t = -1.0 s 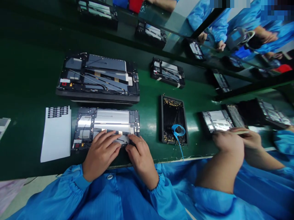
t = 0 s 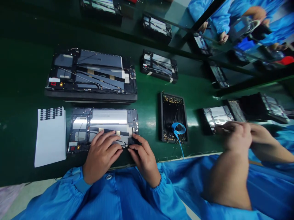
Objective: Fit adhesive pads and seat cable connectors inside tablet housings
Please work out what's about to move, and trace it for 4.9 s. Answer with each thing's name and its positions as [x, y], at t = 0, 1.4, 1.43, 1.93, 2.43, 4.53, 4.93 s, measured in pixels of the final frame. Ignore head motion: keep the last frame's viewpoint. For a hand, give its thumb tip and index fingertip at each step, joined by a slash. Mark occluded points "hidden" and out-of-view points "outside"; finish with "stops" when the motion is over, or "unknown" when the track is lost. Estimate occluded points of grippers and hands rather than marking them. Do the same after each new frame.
open tablet housing: [103, 130] [104, 129] [104, 129] [102, 130] [100, 143] [85, 72] [85, 72]
open tablet housing: [159, 65] [159, 65] [159, 65] [159, 65] [159, 65] [116, 147] [114, 130]
left hand: [121, 148]/[121, 149] [95, 149]/[95, 140] [93, 149]/[93, 139] [83, 145]/[73, 128] [45, 170]/[40, 144] [75, 167]/[79, 147] [54, 137]/[54, 118]
right hand: [131, 150]/[128, 147] [126, 155]/[124, 146] [128, 154]/[126, 145] [125, 150]/[133, 136] [132, 159]/[137, 145] [139, 148]/[140, 139] [97, 145]/[97, 140]

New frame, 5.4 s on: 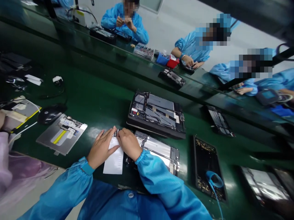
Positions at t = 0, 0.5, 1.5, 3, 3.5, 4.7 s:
left hand: [118, 145]/[117, 127] [133, 164]/[135, 153] [146, 168]/[147, 166] [148, 168]/[148, 169] [148, 168]/[148, 169] [118, 148]/[116, 127]
right hand: [118, 135]/[117, 137] [165, 173]/[162, 173] [152, 173]/[149, 171] [156, 174]/[153, 171] [155, 175]/[152, 169] [116, 138]/[116, 138]

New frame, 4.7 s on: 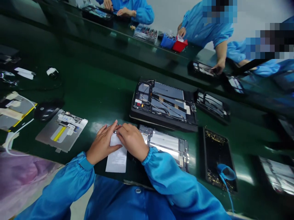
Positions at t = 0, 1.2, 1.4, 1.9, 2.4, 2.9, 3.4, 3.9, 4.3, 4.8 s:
left hand: [120, 144]/[117, 122] [173, 171]/[172, 170] [174, 170]/[173, 171] [176, 171]/[176, 172] [180, 170]/[177, 170] [178, 169]/[176, 169] [177, 169]/[176, 170] [178, 170]/[176, 169] [174, 172]/[177, 169] [139, 159]/[143, 140]
right hand: [118, 134]/[118, 133] [184, 176]/[180, 174] [182, 175]/[177, 172] [181, 175]/[175, 170] [186, 176]/[183, 171] [186, 176]/[182, 171] [185, 177]/[181, 171] [185, 176]/[181, 170] [175, 181]/[177, 170] [176, 177]/[186, 167]

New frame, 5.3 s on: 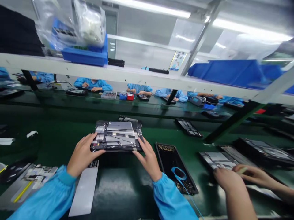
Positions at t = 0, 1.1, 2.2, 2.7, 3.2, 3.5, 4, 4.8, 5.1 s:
open tablet housing: [118, 136] [116, 132] [116, 132] [118, 122] [117, 114] [100, 116] stops
open tablet housing: [129, 120] [117, 112] [127, 186] [127, 186] [127, 186] [131, 186] [127, 163] stops
stack of tablet housings on black foam trays: [118, 135] [118, 135] [118, 135] [118, 126] [117, 118] [97, 119] stops
left hand: [104, 150]/[97, 134] [106, 111]/[105, 112] [100, 170]/[100, 163] [106, 137]/[105, 135] [107, 131]/[105, 128] [95, 157]/[94, 153] [87, 186]/[90, 180] [90, 181]/[91, 161] [113, 178]/[115, 172]
right hand: [135, 152]/[138, 139] [128, 112]/[129, 112] [146, 169]/[147, 160] [130, 141]/[130, 134] [132, 132]/[135, 125] [131, 214]/[116, 192] [126, 174]/[114, 165] [107, 156]/[106, 159] [128, 173]/[125, 173]

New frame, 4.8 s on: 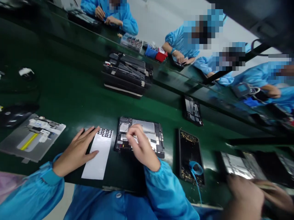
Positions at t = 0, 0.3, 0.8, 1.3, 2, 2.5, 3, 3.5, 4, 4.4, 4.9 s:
left hand: [100, 150]/[102, 130] [128, 156]/[131, 150] [131, 151]/[132, 149] [133, 150]/[134, 151] [134, 149]/[136, 150] [136, 149]/[135, 149] [135, 149]/[135, 148] [135, 149]/[135, 147] [132, 154]/[137, 149] [104, 145]/[101, 126] [104, 145]/[102, 126]
right hand: [128, 136]/[125, 138] [146, 155]/[143, 154] [144, 152]/[141, 151] [140, 151]/[136, 151] [142, 153]/[139, 150] [143, 152]/[140, 149] [143, 152]/[140, 150] [141, 157]/[139, 147] [138, 160]/[135, 150] [115, 142]/[114, 141] [121, 136]/[119, 137]

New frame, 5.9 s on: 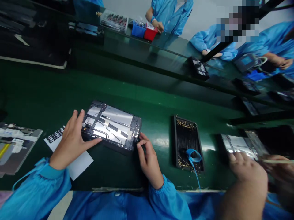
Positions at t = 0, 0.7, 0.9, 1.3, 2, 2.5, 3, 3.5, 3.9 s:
white sheet of black adhesive pads: [69, 153] [69, 147] stops
left hand: [100, 138]/[84, 111] [101, 145]/[91, 125] [104, 150]/[94, 129] [124, 145]/[125, 144] [124, 145]/[125, 146] [127, 145]/[129, 146] [128, 143]/[130, 145] [128, 144]/[130, 145] [125, 144]/[127, 144]
right hand: [139, 146]/[137, 147] [147, 142]/[145, 143] [146, 145]/[145, 146] [135, 147]/[132, 146] [133, 146]/[130, 145] [135, 147]/[132, 144] [137, 146]/[134, 145] [137, 146]/[133, 144] [136, 152]/[134, 146]

